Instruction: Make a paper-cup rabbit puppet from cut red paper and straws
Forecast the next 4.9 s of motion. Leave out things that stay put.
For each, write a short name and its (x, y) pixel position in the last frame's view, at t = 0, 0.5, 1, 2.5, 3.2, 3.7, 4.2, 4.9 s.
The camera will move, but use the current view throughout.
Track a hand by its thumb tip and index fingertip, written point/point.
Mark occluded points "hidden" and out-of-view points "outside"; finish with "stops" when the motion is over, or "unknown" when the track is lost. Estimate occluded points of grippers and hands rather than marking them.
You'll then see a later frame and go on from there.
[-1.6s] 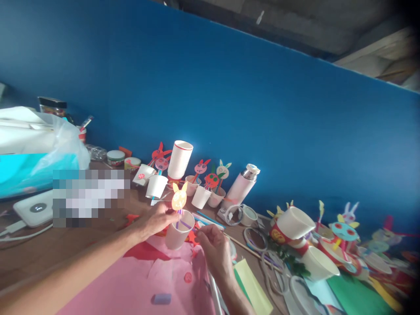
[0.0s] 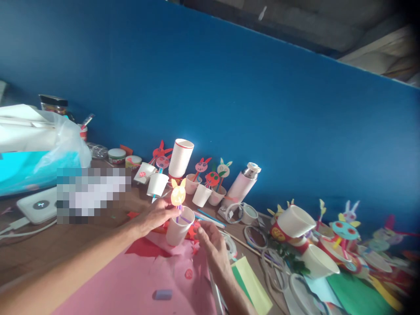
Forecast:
white paper cup with red rabbit head on purple straws: (179, 223) (182, 227) (185, 228) (192, 222) (193, 223) (181, 233) (180, 237) (191, 226)
left hand: (186, 209)/(186, 210) (187, 212)/(187, 215) (188, 213)/(192, 212) (194, 229)/(203, 224) (186, 212)/(190, 215) (179, 227)/(177, 237) (180, 231)/(173, 244) (185, 242)/(186, 253)
right hand: (200, 226)/(196, 226) (181, 248)/(191, 226) (184, 245)/(187, 227) (187, 239)/(195, 224) (188, 238)/(199, 220) (180, 251)/(187, 227) (175, 256)/(182, 235) (185, 247)/(191, 227)

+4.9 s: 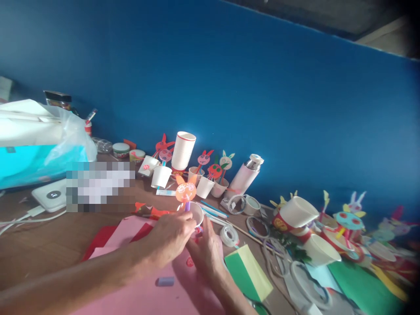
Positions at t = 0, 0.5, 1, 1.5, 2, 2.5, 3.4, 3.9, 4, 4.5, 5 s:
left hand: (188, 229)/(189, 239) (181, 224)/(185, 231) (183, 220)/(183, 228) (194, 220)/(196, 224) (188, 204)/(190, 211) (192, 219)/(190, 219) (183, 213)/(189, 218) (186, 216)/(185, 225) (186, 214)/(186, 222) (188, 214)/(187, 220) (187, 205)/(186, 213)
right hand: (188, 234)/(194, 216) (192, 229)/(190, 235) (192, 227)/(192, 240) (200, 222)/(195, 231) (200, 226)/(194, 234) (198, 226)/(193, 233) (196, 227)/(192, 237) (195, 227)/(193, 238) (195, 227)/(192, 237) (197, 226)/(192, 235) (199, 226)/(193, 234)

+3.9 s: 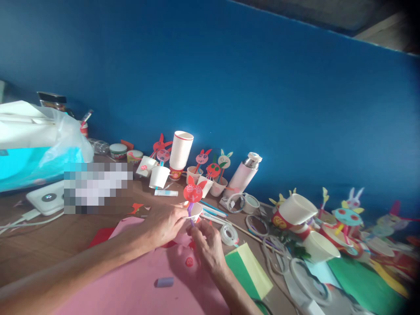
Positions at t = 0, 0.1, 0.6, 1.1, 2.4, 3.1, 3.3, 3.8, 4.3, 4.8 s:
left hand: (185, 216)/(184, 225) (184, 214)/(185, 223) (186, 214)/(185, 220) (185, 205)/(184, 213) (184, 215)/(184, 224) (182, 216)/(181, 225) (182, 217)/(184, 224) (188, 218)/(186, 222) (190, 223)/(193, 227) (191, 222)/(200, 220)

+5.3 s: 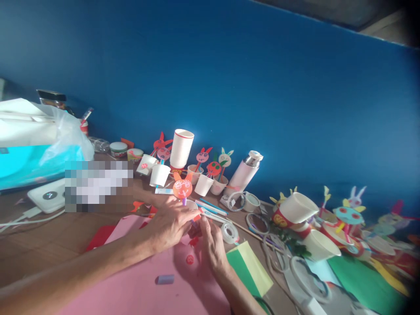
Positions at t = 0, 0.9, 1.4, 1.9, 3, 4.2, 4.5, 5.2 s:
left hand: (191, 221)/(203, 217) (191, 222)/(190, 231) stops
right hand: (205, 219)/(190, 231) (197, 224)/(192, 236) (206, 214)/(201, 227) (216, 207)/(212, 220) (199, 251)/(197, 256) (193, 263)/(195, 253) stops

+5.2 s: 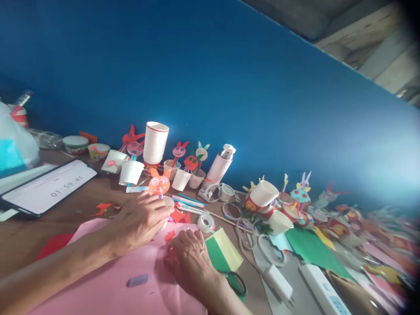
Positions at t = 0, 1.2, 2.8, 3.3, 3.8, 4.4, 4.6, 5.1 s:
white paper cup with red rabbit head on purple straws: (165, 204) (158, 196) hidden hidden (166, 182) stops
small round red paper cutout: (168, 260) (168, 260) hidden hidden hidden (174, 231) stops
left hand: (167, 214)/(172, 216) (165, 224)/(168, 229) unknown
right hand: (170, 259)/(171, 252) (171, 260)/(168, 253) (175, 259)/(170, 260) (176, 258)/(171, 258) (169, 256)/(169, 255) (178, 235)/(176, 238) (181, 232)/(179, 234) (182, 234)/(178, 233)

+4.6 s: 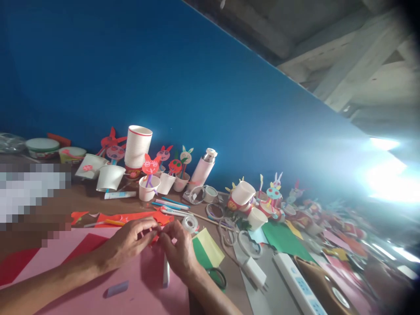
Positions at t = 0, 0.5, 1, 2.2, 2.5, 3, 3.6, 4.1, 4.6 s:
small round red paper cutout: (157, 236) (158, 234) (159, 232) (158, 231) (156, 235) (157, 237) (150, 228) (149, 220) (148, 221)
left hand: (160, 231)/(161, 237) (161, 235)/(154, 242) (161, 227)/(157, 242) (154, 235)/(160, 230) (157, 238)/(162, 234) (157, 233)/(155, 242) (152, 224)/(150, 229) (150, 216)/(147, 219) (150, 216)/(147, 220)
right hand: (164, 235)/(161, 237) (165, 237)/(160, 236) (167, 234)/(162, 239) (166, 229)/(161, 242) (162, 232)/(160, 244) (162, 234)/(161, 245) (194, 213)/(192, 221) (185, 225)/(181, 229) (162, 244)/(159, 247)

